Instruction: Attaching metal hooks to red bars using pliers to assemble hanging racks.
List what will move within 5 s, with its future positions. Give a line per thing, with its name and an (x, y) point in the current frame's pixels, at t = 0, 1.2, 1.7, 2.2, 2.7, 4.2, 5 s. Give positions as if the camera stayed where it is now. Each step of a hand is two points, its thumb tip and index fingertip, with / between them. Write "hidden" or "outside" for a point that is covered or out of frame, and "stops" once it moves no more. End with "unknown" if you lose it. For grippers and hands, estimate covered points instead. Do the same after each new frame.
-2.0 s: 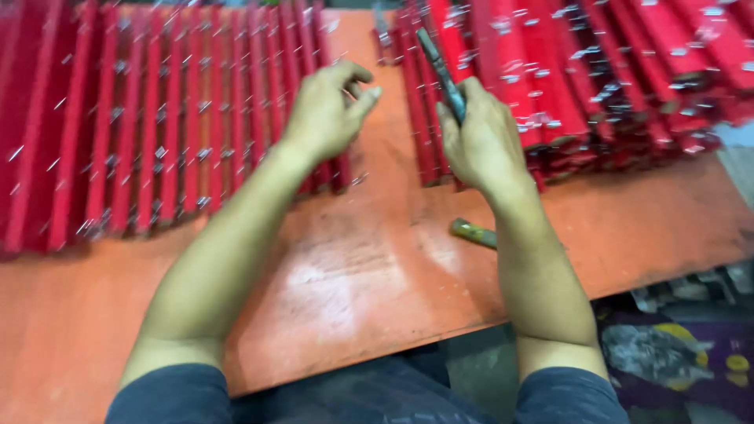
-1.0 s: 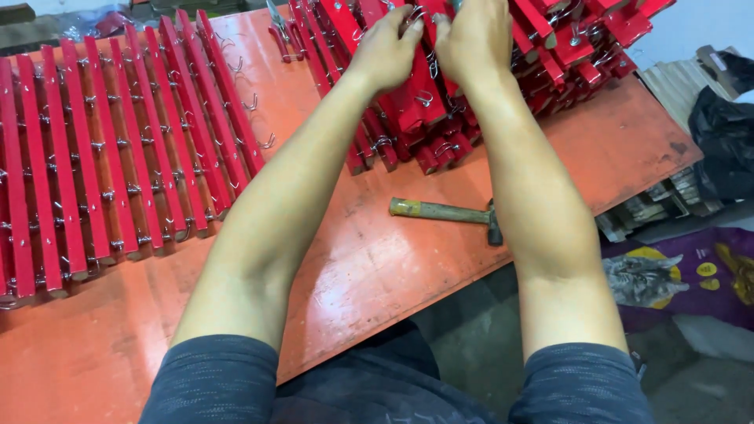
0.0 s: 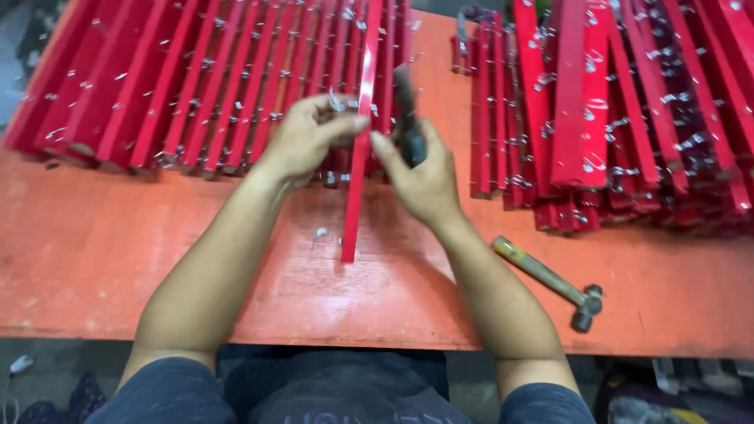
teal-handled pliers: (408, 118) (355, 123) (346, 124) (353, 123) (351, 121) (377, 97) (343, 148)
red bar with metal hooks: (362, 124) (323, 195) (318, 195) (321, 199) (316, 197) (309, 204) (313, 206)
left hand: (370, 124)/(365, 105) (304, 63)/(295, 71) (296, 70)/(287, 83) (309, 73)/(293, 85) (299, 59)/(286, 65) (331, 96)/(331, 63) (329, 96)/(328, 67)
right hand: (375, 139)/(392, 138) (331, 148)/(338, 138) (325, 151)/(336, 148) (328, 154)/(347, 152) (325, 155)/(347, 154) (385, 105)/(387, 124) (354, 118)/(345, 171)

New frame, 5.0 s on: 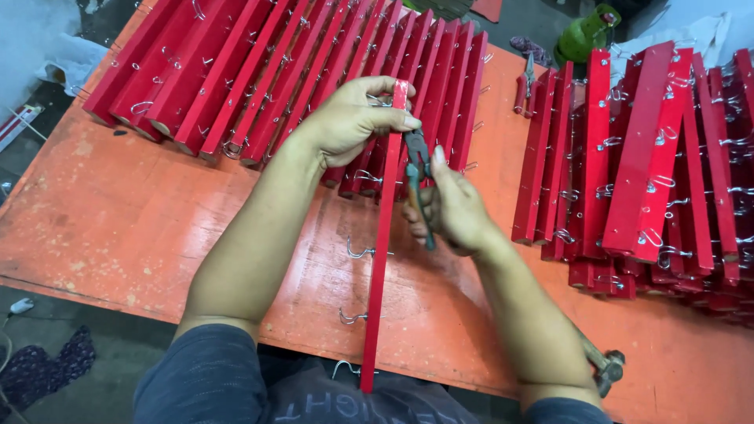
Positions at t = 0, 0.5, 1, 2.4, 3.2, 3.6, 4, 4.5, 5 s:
teal-handled pliers: (417, 177) (411, 176) (456, 147) (465, 146) (499, 184) (491, 175) (458, 192) (427, 191) (453, 156)
red bar with metal hooks: (384, 232) (384, 222) (423, 187) (419, 186) (421, 184) (420, 184) (410, 182) (398, 178) (428, 146)
left hand: (415, 125)/(417, 94) (411, 105)/(405, 83) (408, 85)/(417, 123) (448, 170)/(449, 135) (445, 168)/(448, 130) (443, 170)/(444, 131) (436, 157)/(435, 124) (427, 145)/(422, 114) (408, 96)/(409, 98)
right hand: (435, 151)/(413, 199) (399, 190)/(402, 194) (430, 165)/(435, 168) (421, 181)/(437, 150) (509, 194)/(495, 210) (501, 186)/(490, 203) (468, 175)/(447, 211) (426, 183)/(415, 201) (418, 181)/(431, 162)

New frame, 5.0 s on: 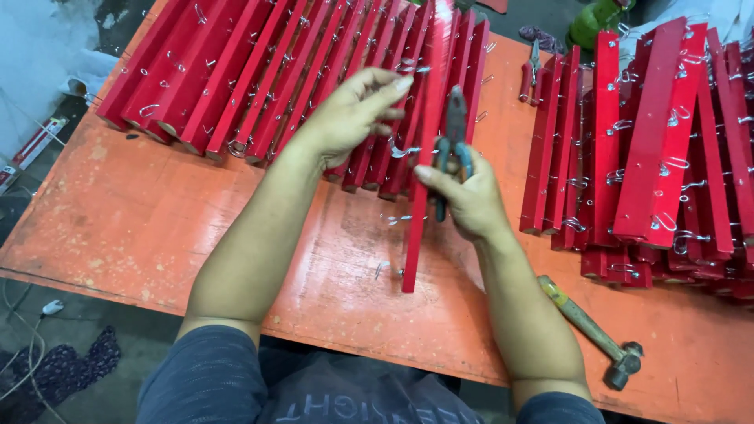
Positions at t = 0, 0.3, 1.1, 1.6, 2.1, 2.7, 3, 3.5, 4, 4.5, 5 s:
teal-handled pliers: (454, 144) (484, 118) (478, 123) (494, 133) (497, 182) (496, 168) (483, 161) (440, 181) (475, 122) (467, 131) (569, 105)
red bar with metal hooks: (429, 135) (459, 115) (448, 112) (444, 112) (446, 116) (446, 114) (434, 110) (421, 102) (419, 116) (428, 138) (546, 126)
left hand: (405, 84)/(407, 88) (417, 102)/(418, 108) (447, 159)/(442, 114) (447, 165)/(444, 125) (454, 171)/(454, 133) (455, 167)/(453, 109) (445, 161)/(444, 122) (437, 152)/(433, 115) (435, 116)/(435, 101) (441, 108)/(424, 98) (465, 145)/(427, 82)
right hand: (419, 170)/(432, 151) (437, 151)/(456, 127) (429, 155)/(454, 124) (461, 173)/(471, 140) (502, 203)/(491, 184) (503, 186)/(500, 185) (480, 164)/(499, 193) (449, 167)/(445, 206) (451, 143)/(449, 118) (413, 169)/(442, 122) (518, 140)/(519, 100)

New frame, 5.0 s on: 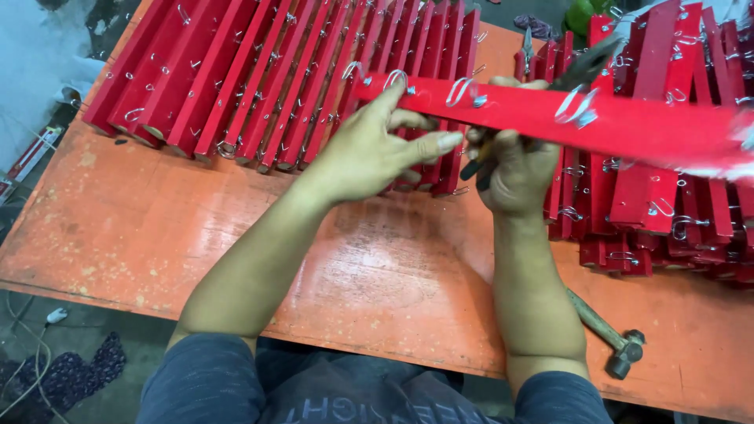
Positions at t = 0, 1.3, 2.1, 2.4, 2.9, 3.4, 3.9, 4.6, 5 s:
teal-handled pliers: (560, 92) (397, 164) (393, 178) (412, 180) (442, 190) (443, 194) (409, 207) (423, 152) (426, 150)
red bar with metal hooks: (536, 114) (371, 177) (371, 198) (374, 209) (386, 218) (385, 216) (382, 214) (389, 204) (391, 206)
left hand: (453, 138)/(414, 74) (327, 29)/(403, 56) (360, 63)/(387, 78) (383, 87)/(392, 85) (401, 110)/(403, 106) (398, 115)/(402, 109) (392, 105)/(388, 109) (382, 75)/(386, 73) (379, 74)/(394, 53)
right hand: (508, 130)/(509, 89) (371, 177)/(380, 180) (369, 184)/(372, 188) (398, 195)/(400, 195) (450, 192)/(430, 195) (444, 185)/(432, 206) (409, 198)/(395, 217) (399, 168)/(408, 162) (403, 171)/(413, 170)

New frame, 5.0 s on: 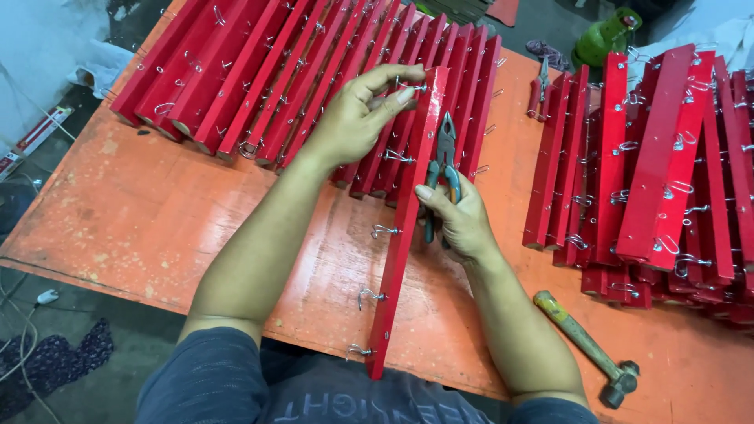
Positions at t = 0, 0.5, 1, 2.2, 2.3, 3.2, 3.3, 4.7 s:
teal-handled pliers: (443, 168) (424, 173) (401, 175) (435, 145) (434, 142) (393, 173) (392, 173) (443, 174)
red bar with metal hooks: (405, 220) (393, 225) (372, 227) (375, 235) (374, 236) (368, 234) (369, 234) (405, 166)
left hand: (407, 93)/(424, 74) (328, 32)/(394, 35) (298, 16)/(382, 71) (374, 57)/(387, 99) (373, 55)/(385, 97) (365, 51)/(379, 93) (364, 50)/(380, 91) (406, 193)/(384, 185)
right hand: (419, 187)/(428, 186) (402, 193)/(407, 180) (376, 202)/(382, 178) (442, 148)/(433, 166) (441, 145)/(429, 162) (405, 151)/(395, 209) (404, 155)/(389, 207) (421, 168)/(424, 170)

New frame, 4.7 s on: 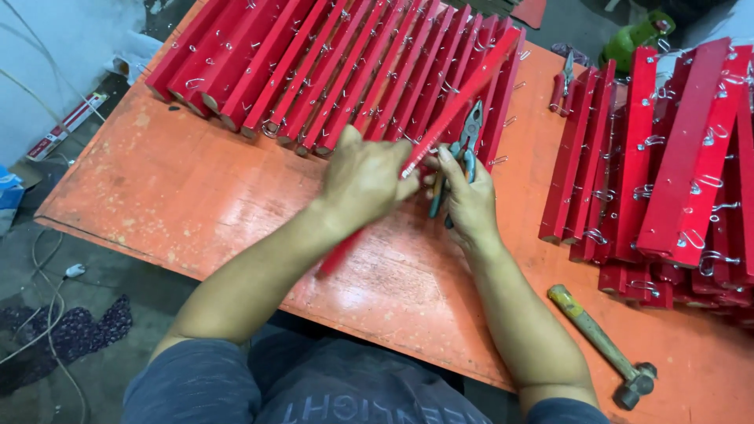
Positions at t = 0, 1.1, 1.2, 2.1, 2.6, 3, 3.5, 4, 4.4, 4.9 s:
teal-handled pliers: (459, 155) (443, 158) (444, 159) (443, 159) (620, 176) (747, 213) (719, 192) outside outside (514, 191)
red bar with metal hooks: (422, 147) hidden hidden hidden (272, 37) stops
red bar with metal hooks: (715, 153) (715, 153) (715, 153) (715, 153) (715, 153) (715, 153) (700, 179) (733, 175) (729, 167) (499, 123)
right hand: (438, 148)/(440, 152) (423, 163)/(423, 153) (424, 163)/(423, 152) (429, 163)/(426, 154) (592, 191)/(599, 191) (730, 234)/(740, 239) (692, 217)/(717, 219) (742, 210)/outside (710, 214)/(731, 218) (487, 202)/(499, 203)

